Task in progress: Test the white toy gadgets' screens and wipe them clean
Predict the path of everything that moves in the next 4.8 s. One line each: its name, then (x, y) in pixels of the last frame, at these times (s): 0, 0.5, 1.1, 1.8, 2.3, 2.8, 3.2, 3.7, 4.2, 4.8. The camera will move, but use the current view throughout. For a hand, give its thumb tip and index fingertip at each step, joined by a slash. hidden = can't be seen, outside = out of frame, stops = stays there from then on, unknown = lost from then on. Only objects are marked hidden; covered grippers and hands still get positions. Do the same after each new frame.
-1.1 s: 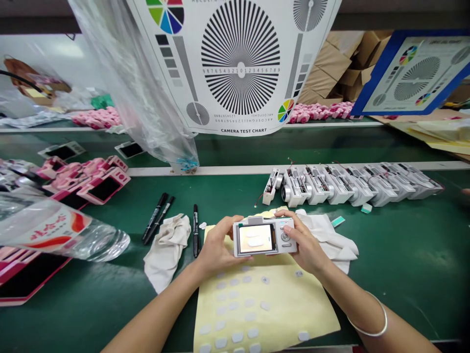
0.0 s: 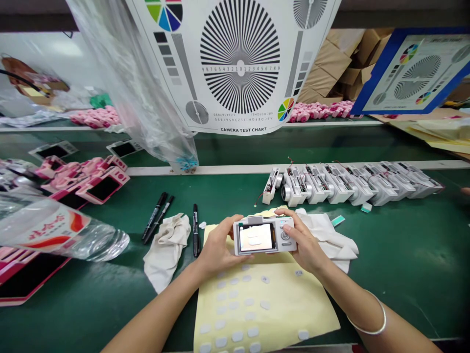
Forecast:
white toy camera with flip screen: (265, 236) (265, 238) (253, 254) (261, 254) (238, 266) (230, 270) (227, 278) (235, 273) (237, 272) (243, 268)
left hand: (254, 253)/(245, 218) (250, 251)/(249, 219) (231, 272)/(249, 224) (227, 296)/(234, 213) (252, 281)/(206, 217) (229, 246)/(223, 233) (193, 249)/(218, 223) (240, 260)/(220, 232) (245, 258)/(221, 233) (163, 239)/(197, 231)
right hand: (281, 224)/(276, 214) (279, 226)/(274, 217) (267, 236)/(260, 226) (300, 245)/(281, 229) (271, 295)/(256, 257) (262, 301)/(248, 262) (273, 268)/(255, 249) (263, 297)/(247, 261) (265, 291)/(248, 259) (282, 276)/(263, 261)

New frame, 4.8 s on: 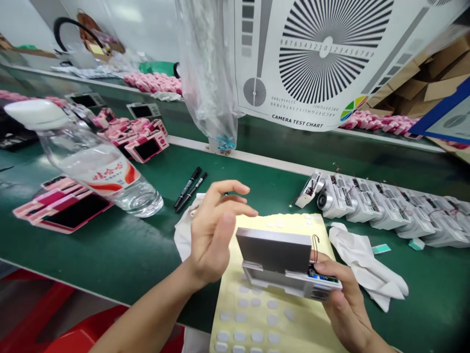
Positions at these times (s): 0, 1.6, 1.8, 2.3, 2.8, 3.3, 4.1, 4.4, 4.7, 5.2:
white toy camera with flip screen: (286, 270) (305, 297) (314, 273) (319, 279) (332, 261) (332, 263) (311, 254) (327, 250) stops
left hand: (235, 216)/(260, 217) outside/(269, 235) (301, 341)/(275, 224) (308, 343)/(311, 264) (304, 296)/(298, 234) (300, 304)/(297, 238) (286, 239)/(281, 240) (306, 305)/(299, 230) (308, 292)/(303, 233) (302, 283)/(299, 230)
right hand: (335, 296)/(316, 272) (361, 282)/(335, 268) (364, 266)/(340, 251) (346, 242)/(329, 237) (408, 272)/(363, 241) (409, 270)/(362, 243) (358, 253)/(335, 238) (370, 242)/(347, 231) (372, 244)/(350, 234) (381, 248)/(355, 235)

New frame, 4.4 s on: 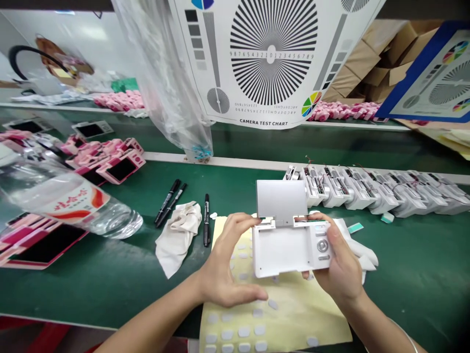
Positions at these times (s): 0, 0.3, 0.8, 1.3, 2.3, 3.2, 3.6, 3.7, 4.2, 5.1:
white toy camera with flip screen: (289, 238) (289, 241) (292, 239) (291, 238) (468, 284) (410, 282) (265, 255) (260, 249) (269, 230) (255, 313)
left hand: (268, 292)/(262, 224) (273, 280)/(263, 227) (271, 273)/(262, 224) (263, 259)/(261, 222) (251, 241)/(249, 213) (253, 231)/(258, 217) (194, 194)/(251, 195) (194, 207)/(257, 207) (187, 204)/(226, 183) (301, 287)/(295, 286)
right hand: (328, 224)/(310, 218) (329, 225)/(311, 220) (335, 228)/(315, 219) (340, 235)/(319, 222) (390, 209)/(359, 210) (345, 224)/(310, 206) (287, 224)/(281, 222) (279, 221)/(274, 220) (292, 216)/(286, 212) (282, 313)/(268, 303)

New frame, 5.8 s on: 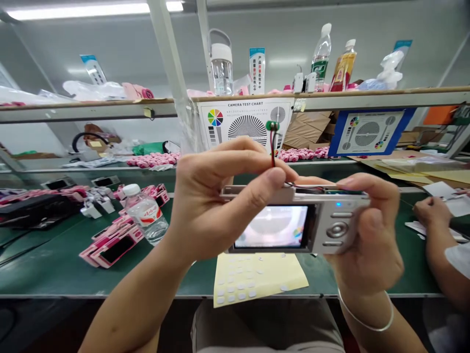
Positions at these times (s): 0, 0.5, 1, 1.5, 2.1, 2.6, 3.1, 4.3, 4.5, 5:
white toy camera with flip screen: (297, 221) hidden hidden hidden hidden hidden hidden (273, 207) (269, 210) (265, 218)

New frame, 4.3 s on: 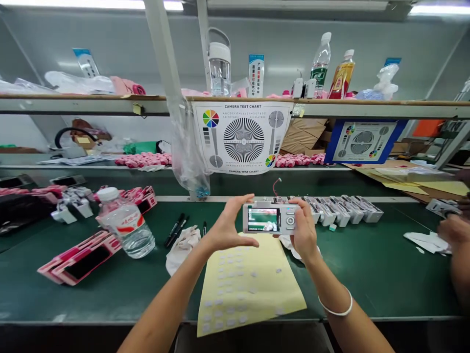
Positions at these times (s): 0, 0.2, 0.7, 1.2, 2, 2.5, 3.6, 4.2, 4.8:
white toy camera with flip screen: (270, 219) (265, 219) (261, 228) (254, 232) stops
left hand: (263, 243)/(255, 196) (252, 228)/(252, 209) (247, 236)/(248, 218) (238, 243)/(241, 224) (245, 243)/(245, 226) stops
right hand: (296, 208)/(290, 202) (282, 211)/(278, 207) (271, 228)/(271, 215) (265, 229)/(265, 219) (265, 232)/(264, 221) (264, 236)/(264, 218) (266, 232)/(265, 221) stops

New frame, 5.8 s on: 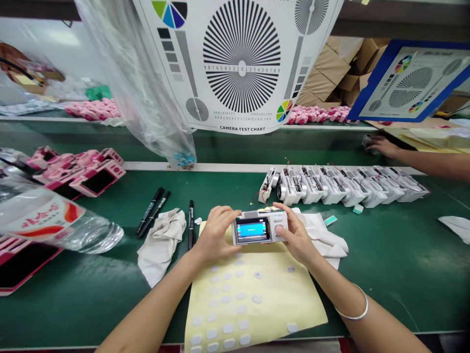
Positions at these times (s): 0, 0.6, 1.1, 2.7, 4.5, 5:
white toy camera with flip screen: (261, 227) (267, 259) (272, 253) (256, 233) (261, 238) (263, 243)
white wiping cloth: (325, 238) (325, 238) (325, 238) (316, 242) (285, 264) (307, 248)
left hand: (244, 239)/(245, 214) (253, 261)/(260, 228) (230, 282)/(253, 243) (254, 277)/(252, 244) (260, 282)/(254, 239) (258, 277)/(259, 241)
right hand: (274, 225)/(272, 206) (264, 300)/(282, 231) (306, 290)/(307, 227) (306, 219)/(309, 222) (264, 253)/(270, 258) (293, 229)/(291, 229)

